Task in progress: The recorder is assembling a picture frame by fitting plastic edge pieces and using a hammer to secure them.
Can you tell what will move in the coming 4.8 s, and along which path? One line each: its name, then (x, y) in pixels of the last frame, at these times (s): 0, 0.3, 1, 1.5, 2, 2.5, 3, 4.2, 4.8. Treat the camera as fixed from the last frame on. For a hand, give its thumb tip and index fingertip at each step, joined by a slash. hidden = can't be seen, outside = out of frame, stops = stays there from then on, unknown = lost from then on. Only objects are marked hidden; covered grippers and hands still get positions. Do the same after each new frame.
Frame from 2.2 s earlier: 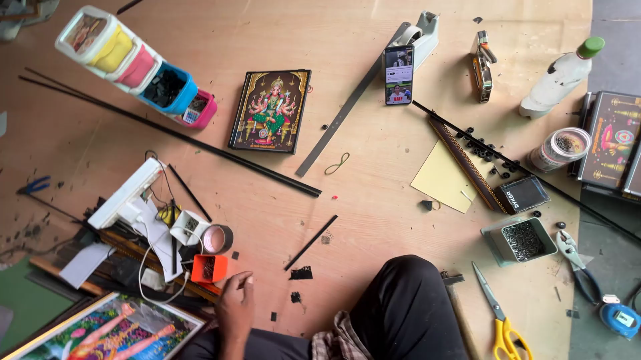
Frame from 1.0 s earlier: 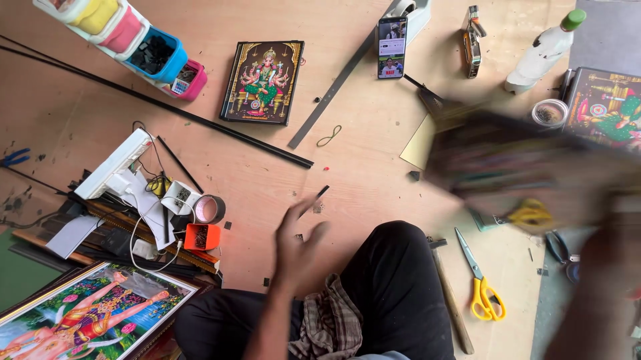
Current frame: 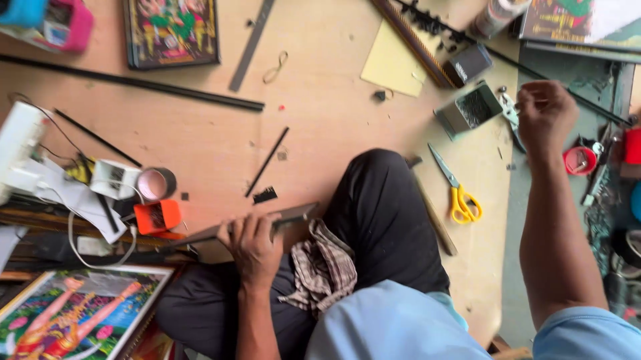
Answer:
black plastic corner piece: hidden hidden (395, 119) (340, 172) (305, 204) (308, 208) (301, 209) (304, 213) (308, 214)
left hand: (282, 224)/(277, 218) (312, 220)/(285, 209) (313, 212)/(293, 209) (312, 212)/(297, 189) (312, 213)/(292, 205) (308, 213)/(293, 205) (297, 213)/(295, 197) (306, 215)/(302, 206) (303, 214)/(302, 206)
right hand: (529, 95)/(526, 92) (456, 119)/(454, 116) (398, 111)/(398, 110) (347, 163)/(347, 163) (313, 208)/(305, 185) (317, 215)/(307, 202) (313, 214)/(300, 204) (484, 119)/(478, 113) (490, 114)/(489, 110)

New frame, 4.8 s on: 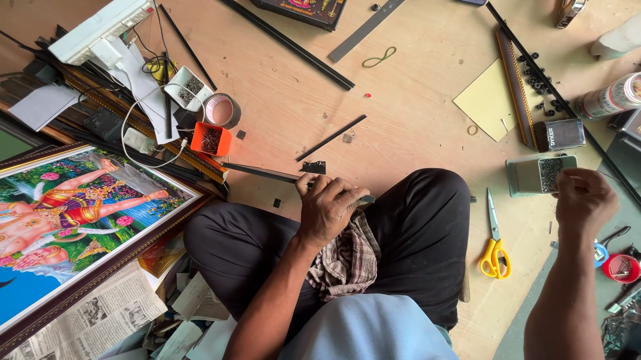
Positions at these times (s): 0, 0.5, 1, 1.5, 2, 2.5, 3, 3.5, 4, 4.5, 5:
wooden-handled hammer: (467, 275) (467, 275) (467, 275) (467, 275) (467, 275) (467, 275) (467, 275) (478, 232) (431, 240) (414, 222) (487, 230)
left hand: (360, 196)/(366, 189) (371, 205)/(364, 187) (377, 201)/(360, 187) (374, 199)/(362, 189) (374, 196)/(365, 187) (377, 199)/(363, 189) (379, 198)/(362, 189) (378, 199)/(361, 189) (376, 200)/(358, 190) (377, 199)/(358, 191) (380, 194)/(363, 190)
right hand: (562, 179)/(563, 175) (496, 168)/(492, 165) (381, 191)/(384, 189) (373, 195)/(374, 188) (371, 197)/(373, 189) (375, 200)/(376, 192) (477, 238)/(488, 229) (483, 249)/(490, 240) (465, 246)/(464, 228) (449, 246)/(443, 218) (485, 239)/(495, 229)

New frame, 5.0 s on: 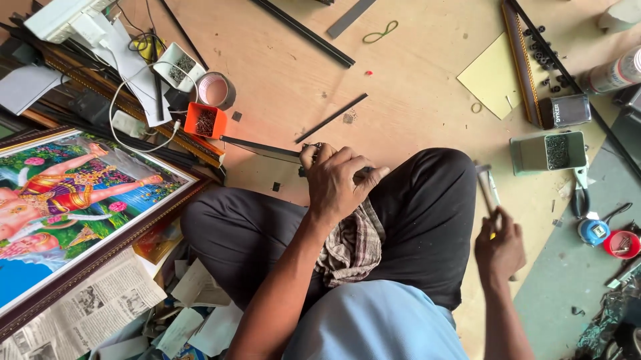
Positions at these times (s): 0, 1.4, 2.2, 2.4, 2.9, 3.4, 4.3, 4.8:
small black-edged deity picture frame: (298, 157) (299, 156) (366, 142) (365, 146) stops
wooden-handled hammer: (493, 208) (490, 221) stops
left hand: (388, 171)/(370, 167) (372, 179)/(368, 162) (313, 154)/(305, 152) (314, 158)/(308, 152) (303, 161)/(295, 154) (307, 162)/(310, 157) stops
right hand: (487, 218)/(498, 208) (564, 156)/(567, 154) (565, 150)/(569, 150) (568, 151)/(570, 151) (578, 153)/(582, 149) (588, 146)/(587, 143) (555, 157)/(559, 151) (568, 155)/(569, 153)

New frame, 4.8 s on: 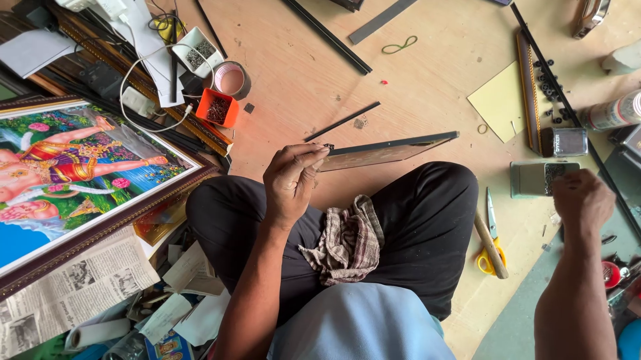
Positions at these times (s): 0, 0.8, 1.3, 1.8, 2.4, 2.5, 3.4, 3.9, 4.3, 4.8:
wooden-handled hammer: (487, 239) (487, 239) (487, 239) (487, 239) (487, 239) (487, 239) (486, 238) (492, 208) (408, 176) (391, 182)
right hand: (562, 182)/(563, 180) (546, 159)/(546, 156) (385, 162)/(388, 160) (327, 152)/(326, 145) (329, 163)/(322, 152) (331, 166)/(321, 154) (472, 247)/(487, 226) (490, 224)/(497, 213) (437, 196)/(445, 174) (414, 196)/(404, 170)

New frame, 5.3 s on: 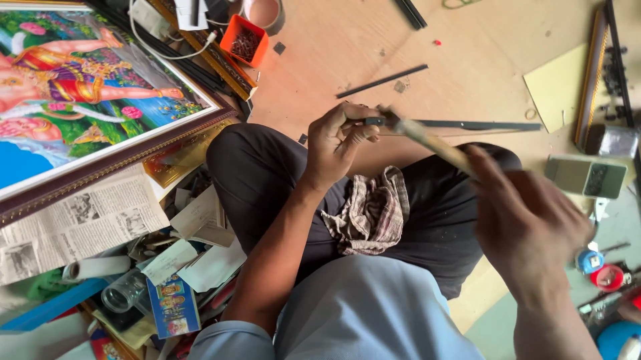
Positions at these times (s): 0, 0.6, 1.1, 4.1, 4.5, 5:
small black-edged deity picture frame: (453, 127) (439, 122) (425, 104) (365, 62) (382, 76) (434, 124)
wooden-handled hammer: (446, 152) (593, 193) (510, 229) hidden hidden hidden
handful of black plastic corner pieces: hidden hidden hidden hidden (592, 47) (543, 93)
left hand: (372, 119)/(375, 108) (365, 94)/(365, 84) (412, 85)/(404, 79) outside/(350, 4) outside (470, 117)/(432, 92)
right hand: (489, 177)/(486, 149) (571, 199)/(590, 199) (530, 216)/(540, 214) unknown

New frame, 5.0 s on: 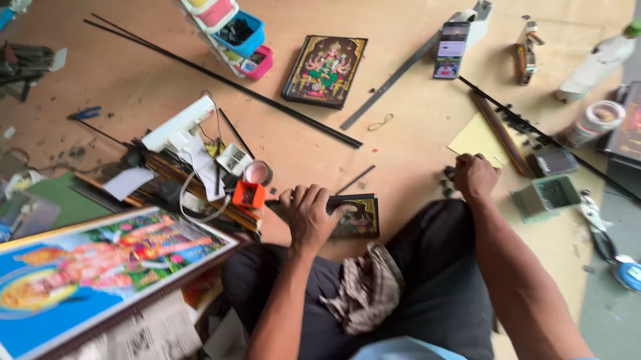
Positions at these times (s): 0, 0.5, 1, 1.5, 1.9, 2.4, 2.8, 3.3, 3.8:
small black-edged deity picture frame: (335, 215) (315, 198) (318, 199) (309, 184) (311, 183) (315, 177) (317, 182) (317, 183) (322, 181)
left hand: (355, 204)/(326, 197) (374, 196)/(351, 167) (373, 202)/(352, 178) (373, 197)/(350, 180) (375, 200)/(351, 179) (372, 193)/(369, 175) (372, 190)/(367, 177) (371, 191)/(366, 178) (375, 196)/(370, 181)
right hand: (456, 165)/(459, 160) (486, 181)/(493, 172) (414, 185)/(412, 175) (370, 189)/(368, 180) (371, 187)/(366, 179) (540, 172)/(533, 165) (549, 193)/(544, 188) (567, 187)/(563, 181) (456, 183)/(456, 188)

